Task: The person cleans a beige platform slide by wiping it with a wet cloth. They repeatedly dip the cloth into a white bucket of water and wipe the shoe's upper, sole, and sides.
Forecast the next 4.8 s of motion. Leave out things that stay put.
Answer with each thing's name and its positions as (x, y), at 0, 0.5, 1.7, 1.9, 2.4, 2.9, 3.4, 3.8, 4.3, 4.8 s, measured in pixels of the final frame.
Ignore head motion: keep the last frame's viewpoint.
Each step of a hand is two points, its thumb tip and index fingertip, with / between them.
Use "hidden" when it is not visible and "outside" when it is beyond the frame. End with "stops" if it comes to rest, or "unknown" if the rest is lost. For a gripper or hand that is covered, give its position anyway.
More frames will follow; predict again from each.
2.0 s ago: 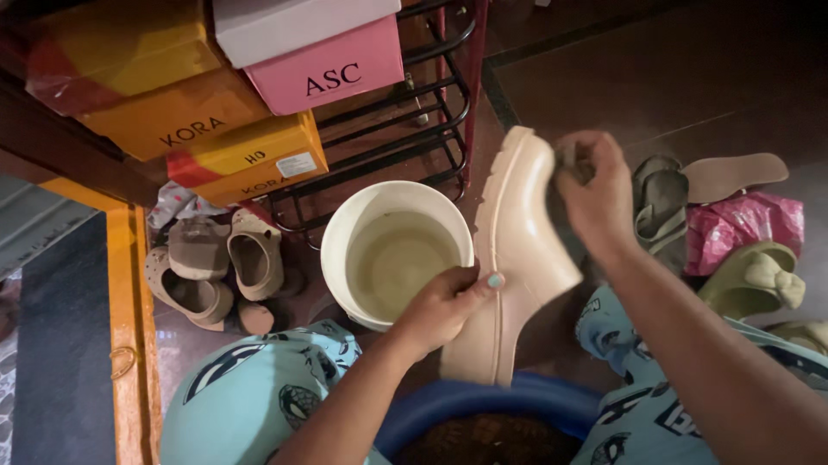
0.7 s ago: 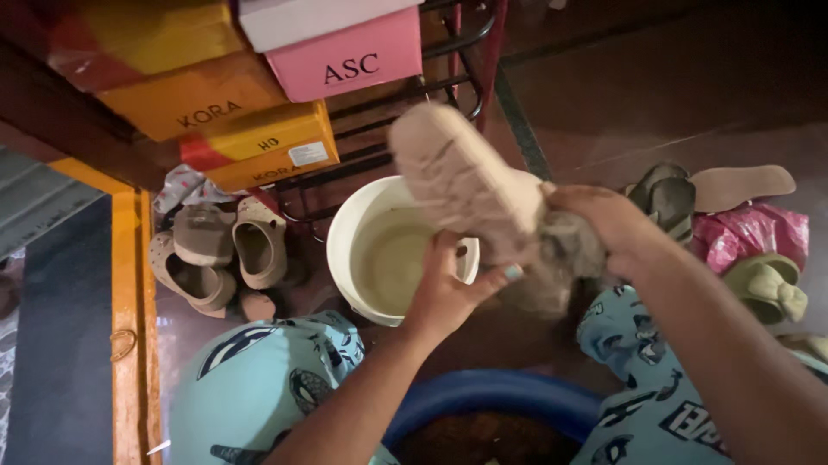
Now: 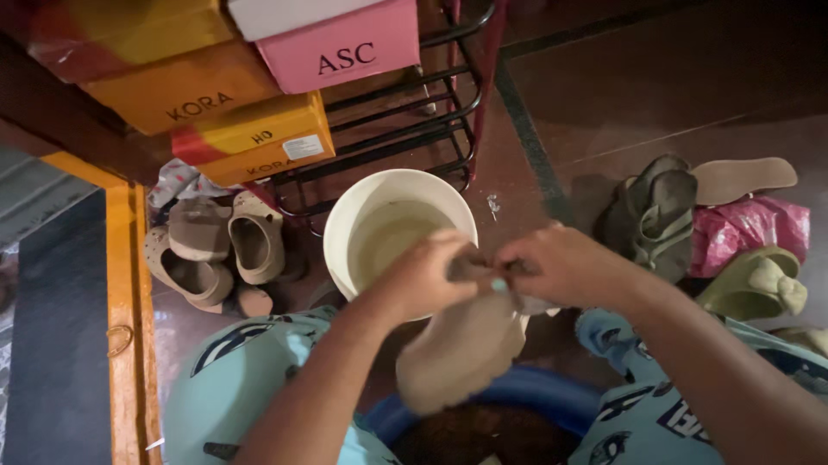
beige platform slide: (463, 344) (476, 327) (463, 342) (463, 338) (480, 324) (433, 309) (519, 326) (524, 301) (501, 238) (501, 238)
grey-beige wet cloth: (528, 294) (565, 213) (521, 237) (526, 228) (552, 200) (513, 283) (628, 171) (625, 144) (607, 166) (417, 229)
left hand: (490, 289)/(484, 251) (470, 254)/(442, 300) (486, 291)/(450, 315) (477, 268)/(451, 298) (498, 268)/(458, 298) (442, 221)/(423, 260) (533, 337)/(517, 313) (528, 288)/(526, 281) (468, 307)/(476, 277) (356, 219)/(353, 217)
right hand: (504, 282)/(497, 269) (569, 154)/(561, 172) (518, 190)/(543, 172) (510, 208)/(533, 190) (536, 182)/(560, 166) (513, 228)/(503, 234) (671, 103)/(618, 120) (645, 124)/(640, 92) (591, 149)/(616, 133) (424, 224)/(418, 222)

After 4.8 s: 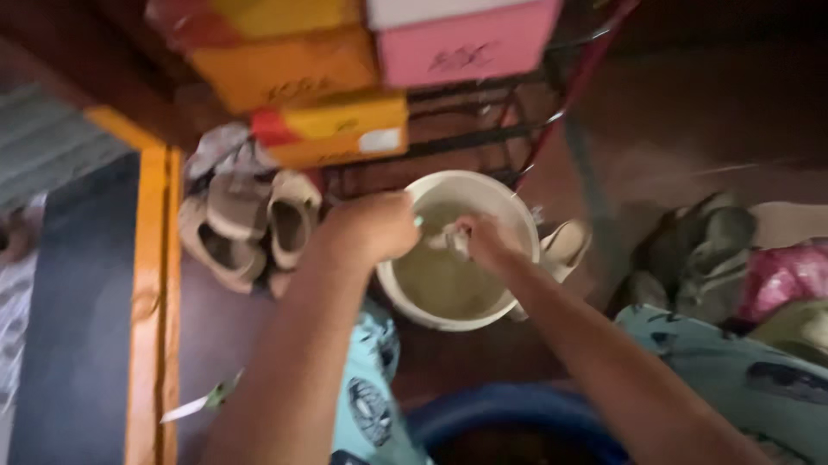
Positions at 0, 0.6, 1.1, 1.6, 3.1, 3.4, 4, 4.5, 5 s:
grey-beige wet cloth: (453, 239) (454, 228) (455, 213) hidden (482, 219) (473, 205) (541, 133) (635, 133) (606, 134)
left hand: (410, 227)/(403, 223) (436, 240)/(427, 215) (437, 215)/(444, 192) (442, 215)/(445, 212) (464, 243)/(466, 244) (449, 251)/(456, 247) (438, 269)/(443, 257) (427, 273)/(427, 265) (413, 283)/(414, 281)
right hand: (461, 236)/(454, 232) (451, 266)/(450, 260) (495, 188)/(495, 173) (435, 252)/(441, 241) (503, 180)/(502, 167) (504, 158)/(504, 143) (719, 22)/(725, 7) (757, 92)/(763, 80) outside

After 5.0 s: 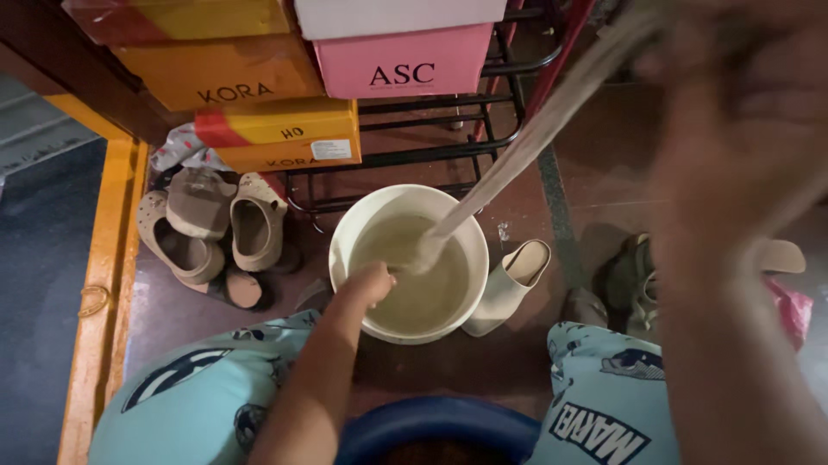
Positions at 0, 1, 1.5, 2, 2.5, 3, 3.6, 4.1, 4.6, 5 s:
grey-beige wet cloth: (530, 142) (396, 259) (411, 230) (427, 197) (436, 177) (451, 185) (403, 231) (419, 231) (428, 232) (427, 243)
left hand: (385, 285)/(387, 283) (387, 209)/(381, 197) (382, 205)/(380, 199) (426, 207)/(433, 207) (409, 224)/(422, 225) (409, 253)/(408, 264) (400, 213)/(417, 237) (408, 219)/(418, 235) (422, 236)/(430, 241) (432, 241)/(438, 243)
right hand: (685, 27)/(691, 13) (396, 260)/(397, 243) (399, 293)/(395, 283) (439, 197)/(427, 178) (480, 155)/(467, 129) (492, 163)/(475, 144) (421, 234)/(410, 206) (430, 228)/(421, 220) (435, 209)/(425, 227) (422, 213)/(409, 211)

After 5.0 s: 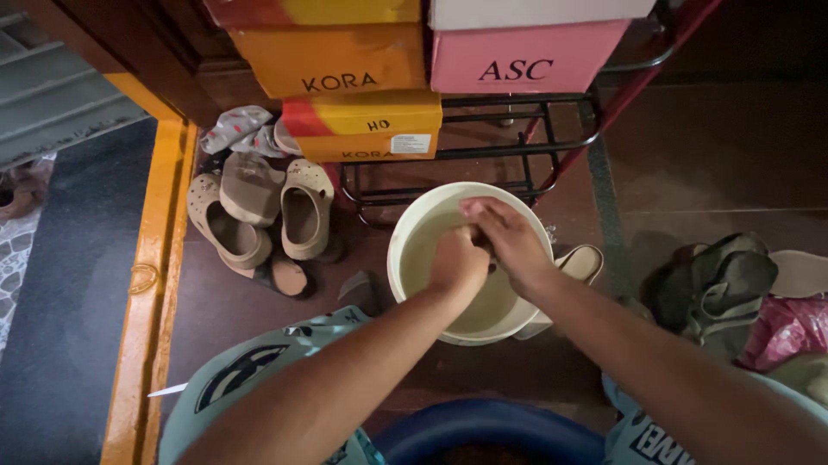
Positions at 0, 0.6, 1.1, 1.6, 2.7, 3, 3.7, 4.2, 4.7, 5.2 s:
grey-beige wet cloth: (483, 243) hidden hidden hidden hidden hidden hidden (563, 189) (483, 256) (577, 172)
left hand: (488, 241)/(491, 243) (490, 256)/(485, 226) (481, 236)/(486, 233) (495, 237)/(498, 235) (503, 214)/(502, 218) (518, 183)/(517, 204) (521, 164)/(519, 192) (481, 171)/(470, 181) (467, 224)/(465, 211) (558, 185)/(554, 164)
right hand: (481, 212)/(466, 209) (465, 214)/(464, 234) (471, 190)/(467, 228) (479, 187)/(472, 213) (508, 160)/(505, 201) (513, 156)/(497, 184) (523, 139)/(510, 163) (573, 193)/(552, 193) (475, 220)/(464, 233) (592, 197)/(577, 177)

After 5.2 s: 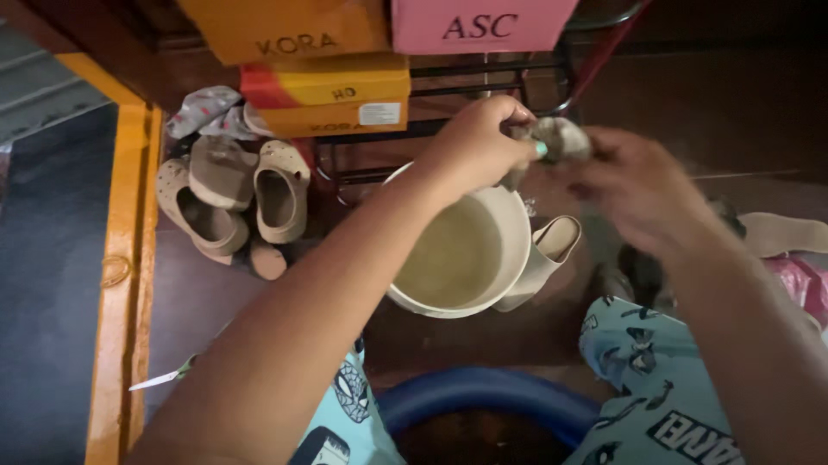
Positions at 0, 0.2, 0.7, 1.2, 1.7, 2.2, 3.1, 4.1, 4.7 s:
grey-beige wet cloth: (550, 142) (573, 182) (602, 153) (702, 184) (720, 173) (588, 221) (615, 202) (591, 240) (604, 281)
left hand: (530, 155)/(527, 135) (507, 163)/(523, 156) (611, 80)/(604, 91) (572, 220)/(551, 202) (660, 228)/(650, 199) (585, 183)/(586, 182) (579, 148)/(584, 135) (584, 247)/(602, 175) (537, 227)/(528, 208)
right hand: (565, 167)/(550, 147) (639, 153)/(617, 157) (588, 221)/(578, 192) (818, 148)/(771, 156) outside/(786, 142) (650, 199)/(643, 196) (651, 220)/(655, 198) (623, 236)/(623, 223) (593, 246)/(595, 244)

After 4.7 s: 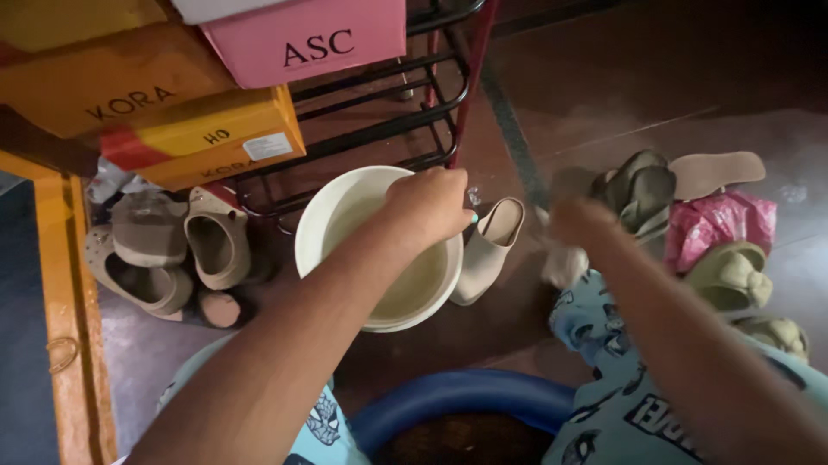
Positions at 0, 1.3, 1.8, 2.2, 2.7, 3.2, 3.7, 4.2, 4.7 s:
beige platform slide: (488, 251) (468, 383) (510, 432) (438, 252) (434, 216) (379, 257) (360, 272) (371, 270) (390, 243)
grey-beige wet cloth: (561, 252) (531, 312) (545, 303) (695, 139) (620, 172) (539, 187) (396, 300) (510, 209) (536, 183)
left hand: (466, 217)/(455, 200) (501, 307)/(469, 264) (474, 256)/(502, 279) (367, 208)/(444, 211) (388, 219)/(426, 205) (487, 283)/(477, 230) (470, 276)/(482, 251) (462, 267)/(465, 226) (465, 266)/(459, 245)
right hand: (543, 220)/(546, 217) (504, 292)/(465, 276) (506, 276)/(483, 235) (738, 117)/(727, 113) (675, 158)/(685, 85) (556, 179)/(572, 144) (433, 313)/(379, 299) (545, 148)/(529, 132) (574, 133)/(578, 107)

